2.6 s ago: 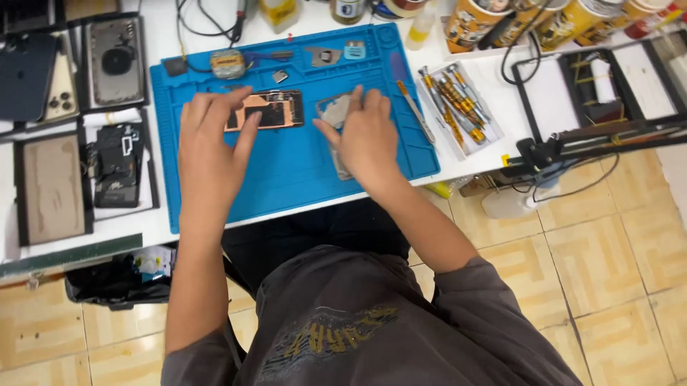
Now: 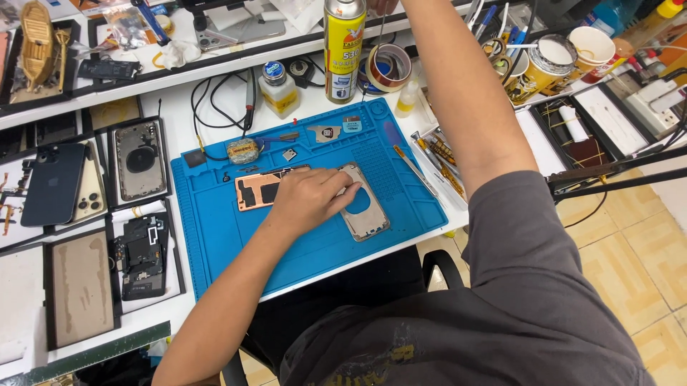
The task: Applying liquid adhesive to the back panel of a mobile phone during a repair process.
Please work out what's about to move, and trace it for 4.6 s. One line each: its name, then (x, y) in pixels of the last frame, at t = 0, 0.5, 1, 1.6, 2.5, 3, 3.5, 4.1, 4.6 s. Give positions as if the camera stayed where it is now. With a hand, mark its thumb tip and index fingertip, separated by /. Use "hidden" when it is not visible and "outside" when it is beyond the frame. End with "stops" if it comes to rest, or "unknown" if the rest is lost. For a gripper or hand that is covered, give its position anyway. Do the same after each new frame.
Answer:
white and purple glue tube: hidden hidden hidden (429, 265) (448, 264) (382, 163) (375, 166) (377, 164) (380, 166)
small silver glue cap: hidden hidden hidden (391, 282) (349, 286) (358, 231) stops
left hand: (355, 182)/(346, 187) (352, 183)/(343, 187) (334, 158)/(322, 165) (398, 283)/(393, 275) (348, 269)/(333, 303) (385, 228)/(353, 230) (378, 227)/(352, 233) stops

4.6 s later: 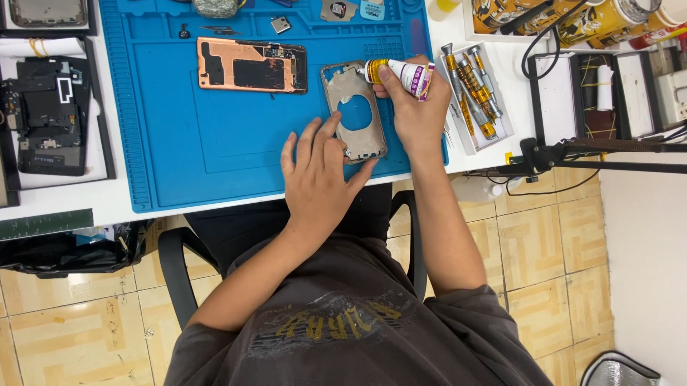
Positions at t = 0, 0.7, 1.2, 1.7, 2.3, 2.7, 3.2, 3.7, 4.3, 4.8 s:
white and purple glue tube: (400, 75) (381, 78) (386, 81) (399, 80) (401, 86) (379, 86) (377, 93) (399, 90) (407, 93) (379, 97)
small silver glue cap: (346, 152) (378, 142) (388, 134) (402, 128) (404, 133) (388, 138) (391, 145) (409, 139) (413, 141) (392, 148)
left hand: (376, 154)/(343, 154) (423, 176)/(373, 148) (438, 181)/(379, 144) (450, 178)/(390, 137) (453, 184)/(397, 127) (445, 186)/(386, 136) (445, 193)/(387, 141) (459, 188)/(403, 134) (463, 188)/(409, 135) (441, 190)/(386, 140)
right hand: (380, 68)/(390, 72) (361, 72)/(375, 81) (366, 75)/(379, 83) (380, 72)/(392, 80) (382, 75)/(395, 83) (357, 80)/(371, 84) (356, 85)/(368, 89) (379, 81)/(391, 87) (388, 82)/(400, 90) (357, 89)/(369, 96)

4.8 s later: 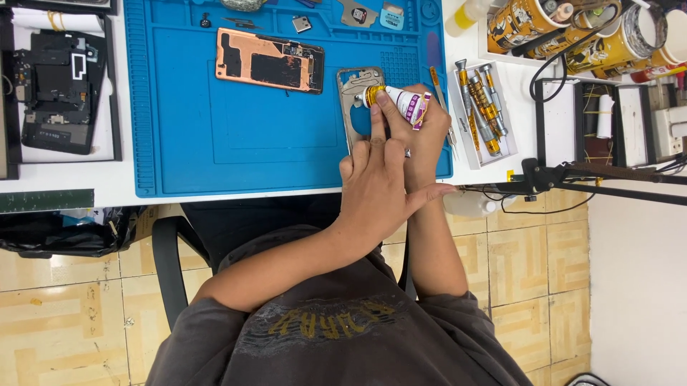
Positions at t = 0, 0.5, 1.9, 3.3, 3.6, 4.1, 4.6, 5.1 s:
white and purple glue tube: (397, 102) (394, 106) (430, 112) (433, 125) (435, 128) (436, 133) (435, 142) (415, 147)
small silver glue cap: (407, 152) (403, 156) (434, 160) (423, 183) (421, 188) (418, 191) (415, 193) (403, 197)
left hand: (453, 198)/(402, 145) (446, 194)/(396, 149) (472, 198)/(426, 151) (454, 207)/(421, 181) (449, 208)/(419, 186) (446, 209)/(416, 189) (443, 213)/(414, 191) (434, 217)/(403, 193)
right hand: (377, 92)/(387, 100) (370, 97)/(381, 105) (413, 99)/(420, 113) (417, 113)/(425, 122) (418, 116)/(424, 126) (418, 122)/(425, 133) (417, 130)/(424, 143) (398, 137)/(408, 147)

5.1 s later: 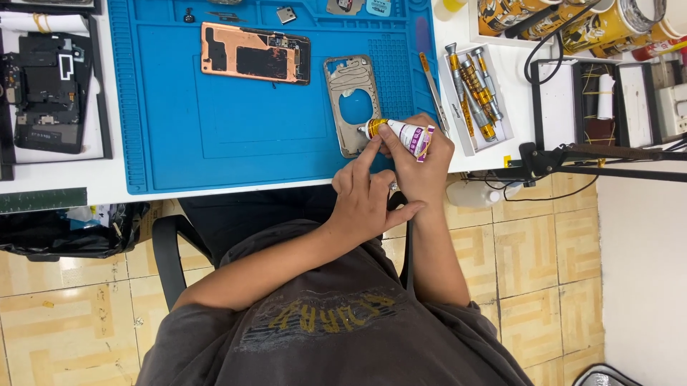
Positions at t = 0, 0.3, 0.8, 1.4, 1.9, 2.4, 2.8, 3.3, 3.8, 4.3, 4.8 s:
white and purple glue tube: (401, 134) (384, 127) (372, 108) (368, 95) (372, 115) (389, 134) (405, 138) (423, 132) (422, 138) (403, 141) (378, 142)
small silver glue cap: (393, 186) (381, 181) (374, 171) (372, 156) (376, 177) (389, 196) (400, 198) (414, 188) (413, 195) (399, 201) (381, 202)
left hand: (424, 205)/(392, 182) (413, 197)/(379, 177) (404, 183)/(370, 166) (404, 174)/(370, 156) (411, 198)/(375, 174) (420, 219)/(384, 194) (430, 223)/(396, 194) (442, 215)/(409, 186) (443, 224)/(409, 192) (429, 227)/(395, 198) (414, 227)/(378, 200)
right hand: (384, 125)/(395, 135) (366, 121)/(376, 129) (353, 102)/(365, 109) (352, 87)/(363, 95) (356, 109)/(367, 115) (372, 124)/(380, 129) (386, 126)/(395, 134) (407, 120)/(414, 127) (408, 125)/(414, 136) (386, 132)/(395, 141) (360, 132)/(372, 142)

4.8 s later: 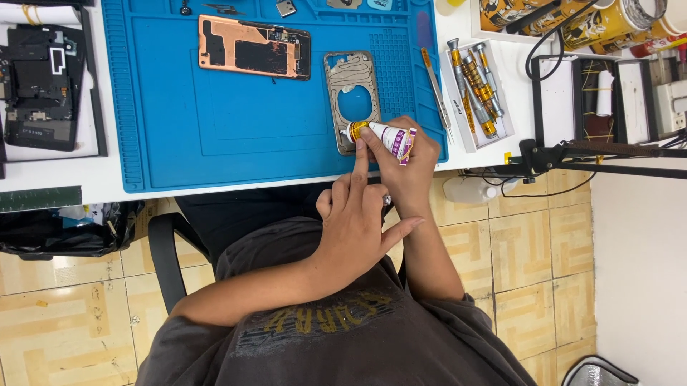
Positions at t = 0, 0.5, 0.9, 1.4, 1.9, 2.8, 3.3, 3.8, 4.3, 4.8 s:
white and purple glue tube: (383, 137) (403, 142) (426, 141) (415, 147) (390, 151) (410, 152) (423, 150) (430, 149) (535, 129) (499, 113)
small silver glue cap: (386, 198) (397, 202) (416, 198) (408, 205) (393, 211) (408, 212) (416, 209) (418, 207) (331, 192) (321, 128)
left hand: (420, 224)/(383, 196) (430, 230)/(396, 200) (445, 226)/(412, 195) (440, 232)/(406, 201) (427, 233)/(384, 212) (439, 233)/(397, 212) (445, 232)/(404, 211) (444, 228)/(407, 212) (373, 188)/(342, 191) (364, 166)/(326, 127)
right hand: (365, 127)/(377, 137) (385, 130)/(394, 140) (409, 130)/(416, 140) (398, 134)/(408, 144) (371, 143)/(384, 147) (391, 144)/(402, 147) (402, 141)/(412, 148) (410, 140)/(420, 148) (540, 139)/(532, 115) (493, 107)/(495, 91)

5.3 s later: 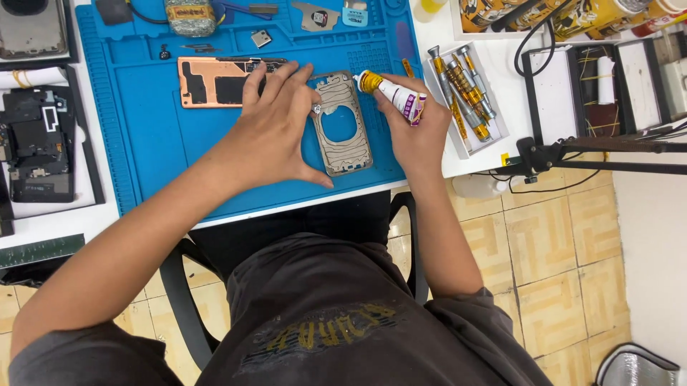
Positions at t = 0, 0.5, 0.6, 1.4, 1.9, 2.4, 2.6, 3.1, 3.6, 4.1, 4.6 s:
white and purple glue tube: (394, 94) (380, 84) (379, 85) (377, 99) (384, 109) (387, 116) (389, 122) (394, 133) (400, 149) (409, 163) (413, 178)
left hand: (332, 190)/(313, 103) (332, 184)/(310, 105) (331, 185)/(308, 106) (333, 184)/(307, 109) (338, 182)/(309, 111) (338, 183)/(310, 111) (338, 183)/(310, 110) (339, 183)/(309, 110) (339, 182)/(310, 107) (343, 183)/(312, 108) (347, 187)/(312, 111)
right hand: (376, 94)/(384, 75) (364, 84)/(373, 68) (363, 85)/(372, 69) (362, 97)/(371, 83) (365, 106)/(374, 95) (369, 113)/(377, 103) (372, 119)/(380, 110) (378, 130)/(386, 121) (383, 147)/(393, 134) (393, 162)/(400, 149) (393, 180)/(408, 161)

